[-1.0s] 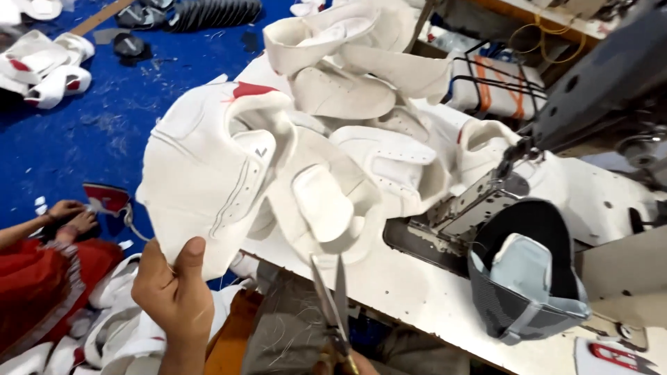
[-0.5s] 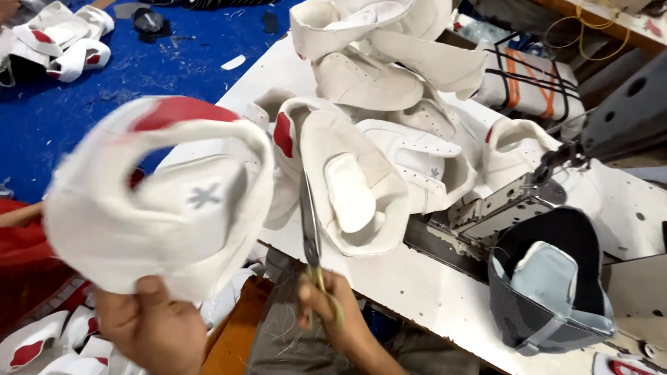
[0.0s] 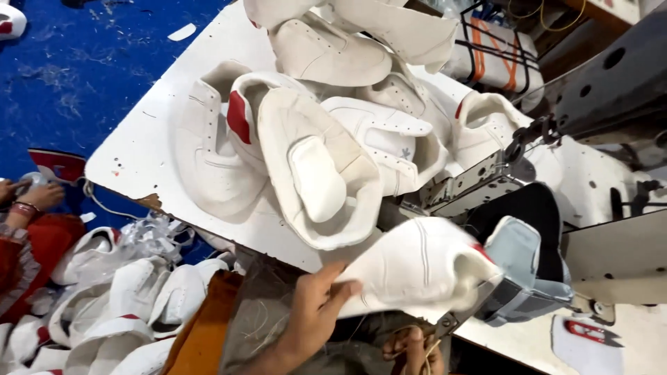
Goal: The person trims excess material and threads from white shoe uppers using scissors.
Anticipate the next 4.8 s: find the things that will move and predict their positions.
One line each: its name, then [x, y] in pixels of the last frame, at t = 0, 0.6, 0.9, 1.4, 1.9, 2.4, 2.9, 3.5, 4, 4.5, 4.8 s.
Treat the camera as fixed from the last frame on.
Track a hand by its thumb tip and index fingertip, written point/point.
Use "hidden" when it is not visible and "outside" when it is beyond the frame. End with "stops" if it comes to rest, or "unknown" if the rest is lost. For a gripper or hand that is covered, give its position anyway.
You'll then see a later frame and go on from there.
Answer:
white shoe upper with red heel tab: [417, 269] [352, 253] [379, 246] [390, 238] [391, 243] [393, 241] [386, 241] [389, 239] [379, 248] [368, 241] [373, 245]
scissors with brass handles: [443, 328] [422, 327] [406, 344] [406, 341] [408, 364] [386, 337] [387, 356] [392, 343] [378, 338] stops
left hand: [349, 281]/[349, 256] [298, 249]/[300, 230] [338, 237]/[334, 211] [377, 275]/[384, 263] [373, 273]/[384, 267] [360, 254]/[362, 253] [353, 249]/[355, 249] [356, 267]/[347, 254] [316, 263]/[313, 266] [307, 279]/[296, 263] [316, 279]/[310, 266]
right hand: [414, 331]/[404, 340] [390, 334]/[385, 339] [371, 356]/[377, 364] outside/[387, 368] outside [420, 374]/outside outside outside/[369, 374] outside [406, 371]/outside [424, 370]/[364, 369]

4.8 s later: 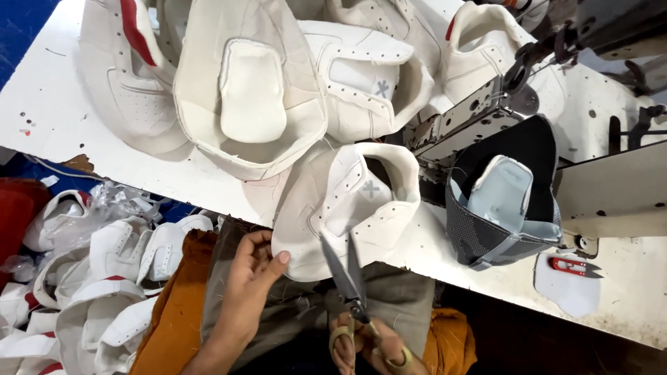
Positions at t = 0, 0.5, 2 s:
white shoe upper with red heel tab: [346, 208] [348, 210] [339, 228]
scissors with brass handles: [355, 306] [357, 306] [373, 283]
left hand: [285, 253]/[278, 238] [293, 257]/[280, 238] [299, 278]/[296, 248]
right hand: [404, 338]/[343, 339] [407, 338]/[348, 345] [379, 316]/[357, 326]

